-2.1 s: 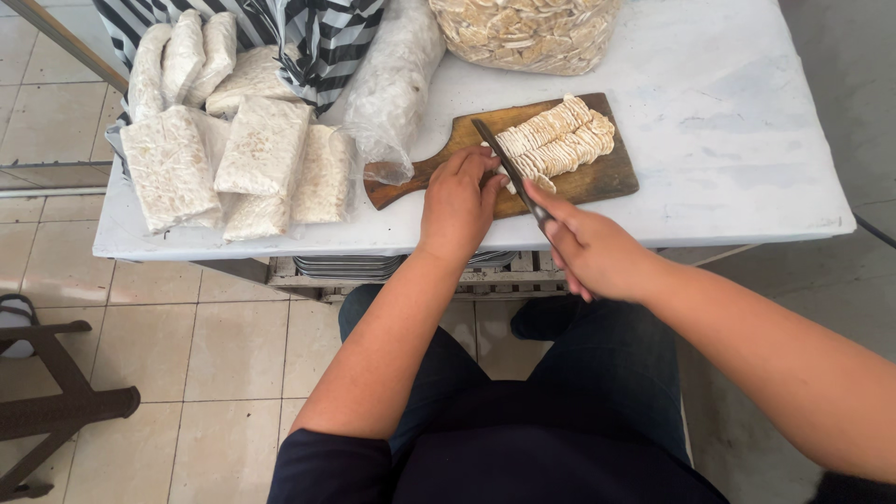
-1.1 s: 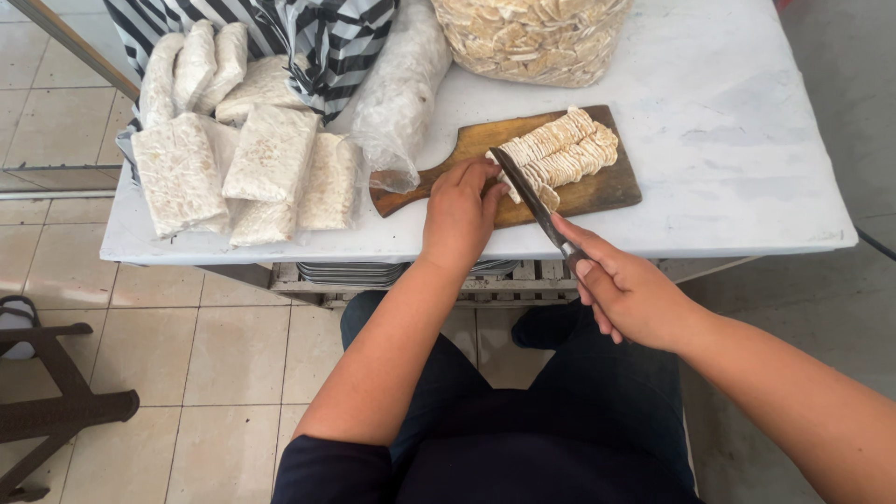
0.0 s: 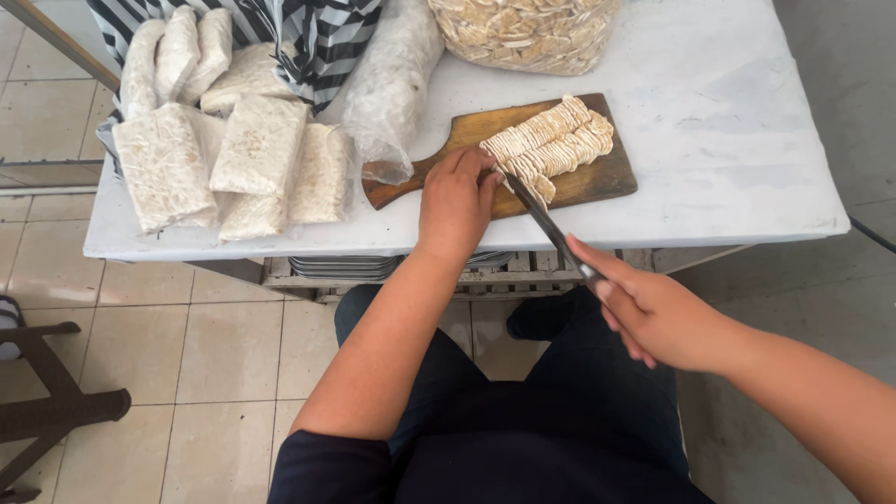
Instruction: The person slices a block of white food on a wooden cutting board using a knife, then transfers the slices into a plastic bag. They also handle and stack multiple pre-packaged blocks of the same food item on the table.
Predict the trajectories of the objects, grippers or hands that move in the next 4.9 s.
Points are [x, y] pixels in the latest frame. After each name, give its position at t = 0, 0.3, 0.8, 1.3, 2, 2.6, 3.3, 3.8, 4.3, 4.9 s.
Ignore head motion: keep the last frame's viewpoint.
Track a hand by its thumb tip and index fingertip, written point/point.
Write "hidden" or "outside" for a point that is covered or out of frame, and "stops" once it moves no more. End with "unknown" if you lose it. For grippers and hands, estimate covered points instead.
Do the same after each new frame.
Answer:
knife with wooden handle: [571, 256] [600, 273] [554, 238] [548, 235] [537, 224] [559, 248] [612, 185] [699, 160] [693, 148] [680, 147]
wooden cutting board: [524, 157] [524, 157] [524, 157] [524, 157] [524, 157] [524, 157] [524, 157] [524, 157] [530, 167] [540, 174]
small tempeh end piece: [501, 174] [502, 174] hidden hidden hidden hidden [530, 234] [500, 191] [475, 155] [488, 166]
left hand: [497, 178]/[489, 164] [495, 177]/[489, 166] [492, 174]/[487, 167] [489, 175]/[486, 172] [487, 174]/[486, 172] [487, 170]/[487, 168] [534, 243]/[532, 219] [522, 191]/[514, 187] [454, 201]/[441, 151] [475, 217]/[455, 171]
right hand: [593, 289]/[568, 237] [622, 306]/[592, 252] [574, 269]/[551, 214] [565, 266]/[543, 210] [552, 252]/[531, 201] [576, 274]/[551, 222] [636, 218]/[615, 165] [711, 186]/[714, 181] [702, 188]/[712, 167] [690, 187]/[704, 165]

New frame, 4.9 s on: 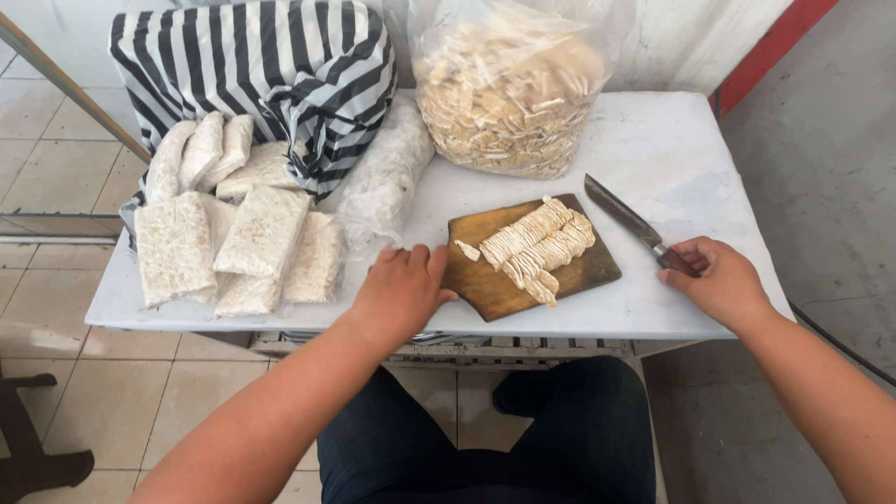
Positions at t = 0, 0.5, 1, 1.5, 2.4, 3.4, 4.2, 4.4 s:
knife with wooden handle: [651, 239] [632, 252] stops
wooden cutting board: [518, 259] [511, 267] [352, 113] [449, 35] [438, 58] [449, 75] [442, 66] [439, 62]
batch of thin tempeh slices: [539, 245] [532, 245] [368, 69] outside [456, 28] [452, 45] [454, 33] [456, 32]
small tempeh end piece: [468, 251] [440, 252] [252, 109] [363, 18] [377, 39] [391, 51] [390, 43] [390, 40]
clear plastic bag of slices: [508, 98] [508, 98] [512, 112] [483, 110] [484, 91] [469, 105] [447, 77] [447, 86]
left hand: [453, 298]/[436, 254] [420, 309]/[412, 257] [237, 185]/[207, 110] [353, 73]/[327, 27] [369, 84]/[342, 48] [385, 101]/[357, 62] [386, 92]/[357, 50] [386, 89]/[359, 44]
right hand: [662, 278]/[675, 257] [664, 97]/[672, 74] [538, 58]/[533, 16] [593, 7]/outside outside [493, 8]/outside [571, 45]/[561, 26] outside

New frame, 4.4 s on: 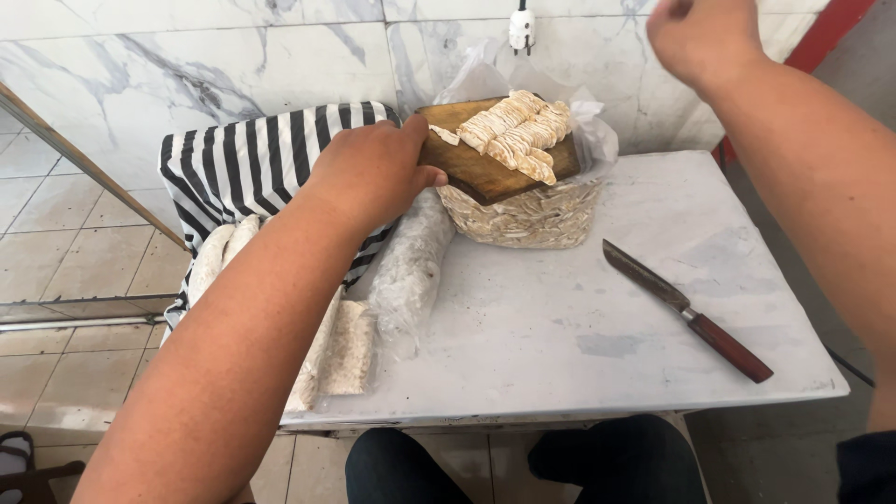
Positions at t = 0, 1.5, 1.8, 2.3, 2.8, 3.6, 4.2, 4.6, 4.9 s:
wooden cutting board: [487, 146] [496, 153] [488, 150] [448, 170] [444, 280] [542, 323] [540, 315] stops
batch of thin tempeh slices: [517, 130] [519, 119] [524, 122] [534, 126] [543, 130] stops
small tempeh end piece: [444, 134] [477, 124] [489, 114] [489, 113] hidden hidden hidden hidden hidden
clear plastic bag of slices: [524, 185] [524, 185] [524, 185] [524, 185] [524, 185] [524, 185] [524, 185] [534, 163] [530, 165]
left hand: [442, 180]/[413, 139] [461, 178]/[428, 149] [450, 178]/[419, 151] [387, 203]/[358, 167] [351, 342]/[339, 294] [496, 376]/[480, 334] [487, 197]/[471, 168] [464, 79]/[461, 60] [434, 44]/[441, 31]
right hand: [646, 21]/[649, 26] [490, 126]/[499, 116] [501, 118]/[509, 109] [499, 114]/[512, 112] [512, 101]/[512, 95] [552, 99]/[537, 75] [659, 246]/[661, 236] [637, 307]/[634, 299] [644, 308]/[639, 301]

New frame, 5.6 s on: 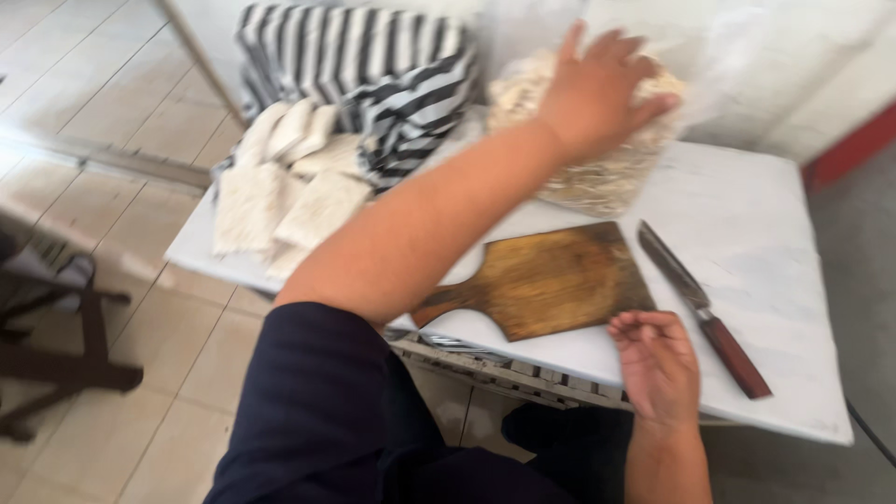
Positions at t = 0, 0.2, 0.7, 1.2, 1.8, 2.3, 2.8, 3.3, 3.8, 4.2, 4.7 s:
clear plastic bag of slices: [588, 143] [588, 143] [588, 143] [588, 143] [588, 143] [588, 143] [588, 143] [581, 129] [621, 124] [725, 150] [740, 166]
black and white striped bag: [357, 81] [357, 81] [357, 81] [357, 81] [342, 89] [334, 85] stops
left hand: [679, 97]/[658, 64] [595, 192]/[591, 156] [282, 191]/[220, 159] [298, 199]/[255, 163] [386, 117]/[378, 119] [410, 139]/[410, 143] [503, 188]/[484, 142] [519, 132]/[504, 156] [576, 129]/[550, 154] [662, 137]/[628, 157] [671, 141]/[648, 156]
right hand: [647, 328]/[645, 319] [646, 329]/[646, 320] [641, 329]/[638, 323] [637, 321]/[637, 313] [634, 318]/[633, 308] [630, 311]/[627, 301] [680, 246]/[691, 231] [736, 63]/[738, 64] [842, 35]/[841, 50] outside outside

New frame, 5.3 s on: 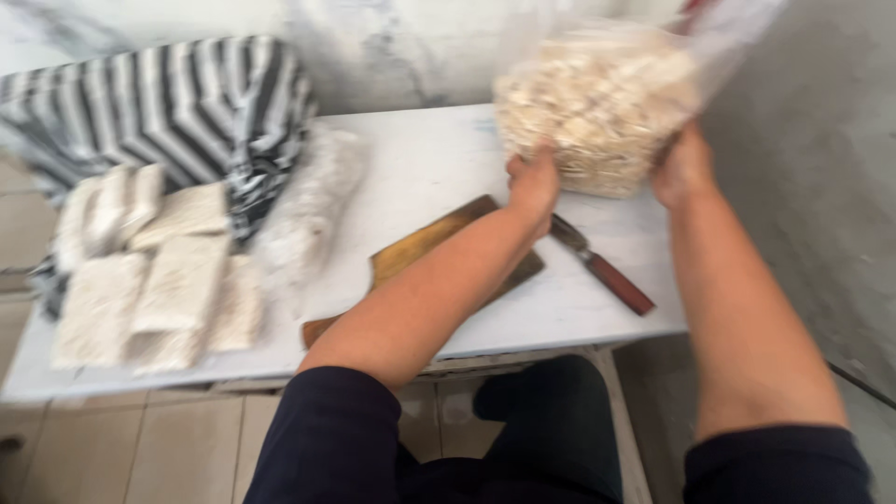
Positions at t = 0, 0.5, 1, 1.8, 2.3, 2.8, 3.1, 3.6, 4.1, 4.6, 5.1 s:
clear plastic bag of slices: [595, 112] [576, 124] stops
long white plastic-wrapped roll: [311, 203] [311, 203] [421, 158] [352, 195] stops
black and white striped bag: [161, 123] [161, 123] [161, 123] [177, 142] [242, 147] [345, 136] [267, 146] stops
wrapped white tempeh block: [76, 221] [76, 221] [76, 221] [76, 221] [86, 239] [138, 217] [101, 232] [169, 217] [173, 209] [136, 191] [145, 225]
wrapped white tempeh block: [109, 207] [109, 207] [109, 207] [109, 207] [123, 223] [217, 216] [203, 224] [229, 216] [230, 212] [208, 183] [135, 184]
wrapped white tempeh block: [141, 200] [141, 200] [141, 200] [141, 200] [161, 217] [258, 216] [244, 225] [263, 220] [256, 221] [210, 152] [169, 181]
wrapped white tempeh block: [186, 214] [186, 214] [186, 214] [186, 214] [185, 237] [238, 252] [178, 275] stops
wrapped white tempeh block: hidden hidden hidden hidden [194, 266] [282, 270] [282, 272] [282, 272] [282, 272] [282, 272] [324, 260]
wrapped white tempeh block: [99, 309] [99, 309] [99, 309] [77, 338] [65, 347] [100, 339] [99, 327] stops
wrapped white tempeh block: [181, 283] [181, 283] [181, 283] [183, 294] [203, 302] [257, 327] stops
wrapped white tempeh block: [165, 349] [165, 349] [165, 349] [165, 349] [181, 360] [221, 380] [211, 364] stops
wrapped white tempeh block: [237, 302] [237, 302] [237, 302] [237, 302] [238, 334] [275, 374] stops
left hand: [545, 139]/[518, 153] [305, 284]/[252, 217] [413, 213]/[400, 161] [192, 282]/[110, 255] [206, 284]/[168, 251] [256, 289]/[207, 237] [226, 279]/[185, 238] [137, 163]/[103, 165] [202, 229]/[134, 198] [165, 199]/[121, 180] [142, 197]/[81, 183]
right hand: [692, 104]/[661, 99] [678, 228]/[667, 221] [552, 326]/[535, 315] [269, 169]/[320, 115] [397, 145]/[386, 136] [496, 126]/[492, 106] [313, 210]/[287, 149] [278, 240]/[240, 196] [270, 232]/[234, 190] [204, 179]/[214, 152] [148, 217]/[176, 200]

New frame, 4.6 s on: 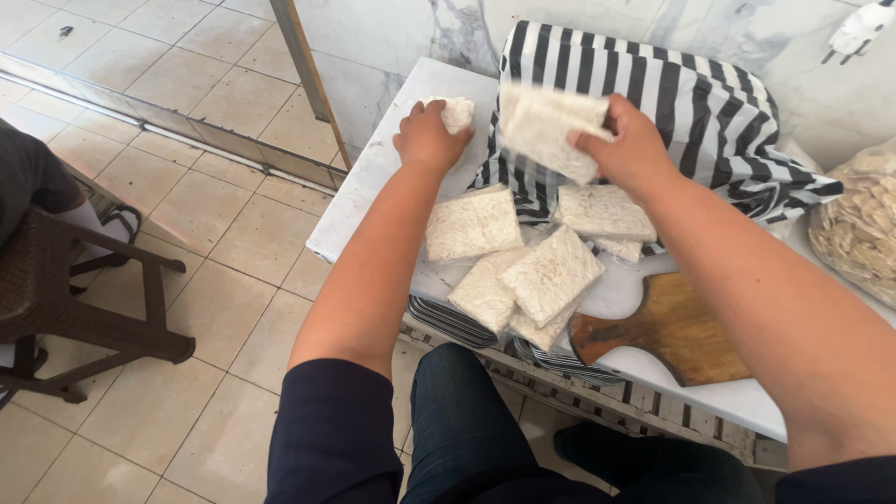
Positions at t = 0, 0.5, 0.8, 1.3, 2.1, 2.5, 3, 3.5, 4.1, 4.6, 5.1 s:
black and white striped bag: [647, 129] [647, 129] [647, 129] [647, 129] [647, 129] [647, 129] [647, 129] [647, 129] [619, 134] [629, 136] [625, 129]
wrapped white tempeh block: [451, 116] [448, 147] [459, 152] [448, 141] [431, 123] [415, 116] stops
wrapped white tempeh block: [549, 137] [453, 110] [463, 112] [479, 122] [461, 113] [443, 99] [452, 100] stops
wrapped white tempeh block: [563, 112] [476, 119] [491, 126] [508, 136] hidden hidden hidden hidden hidden hidden hidden
wrapped white tempeh block: [605, 211] [605, 211] [599, 213] [595, 215] [489, 124] [473, 107] [480, 115] stops
wrapped white tempeh block: [616, 245] [616, 247] [616, 248] [610, 252] [508, 119] [491, 102] [501, 134] stops
left hand: [470, 133]/[439, 102] [468, 124]/[417, 93] [482, 127]/[434, 81] [480, 121]/[440, 82] [465, 157]/[429, 114] [444, 133]/[403, 101] [441, 127]/[411, 95] [462, 147]/[419, 110] [463, 160]/[427, 116] [459, 152]/[426, 114] [454, 145]/[421, 109]
right hand: [570, 135]/[580, 114] [481, 144]/[490, 139] [595, 222]/[592, 180] [604, 265]/[615, 198] [490, 141]/[521, 114] [469, 112]/[513, 110] [513, 118]/[523, 105] [636, 142]/[653, 112] [726, 62]/[727, 62] [648, 134]/[638, 151] [632, 158]/[656, 143]

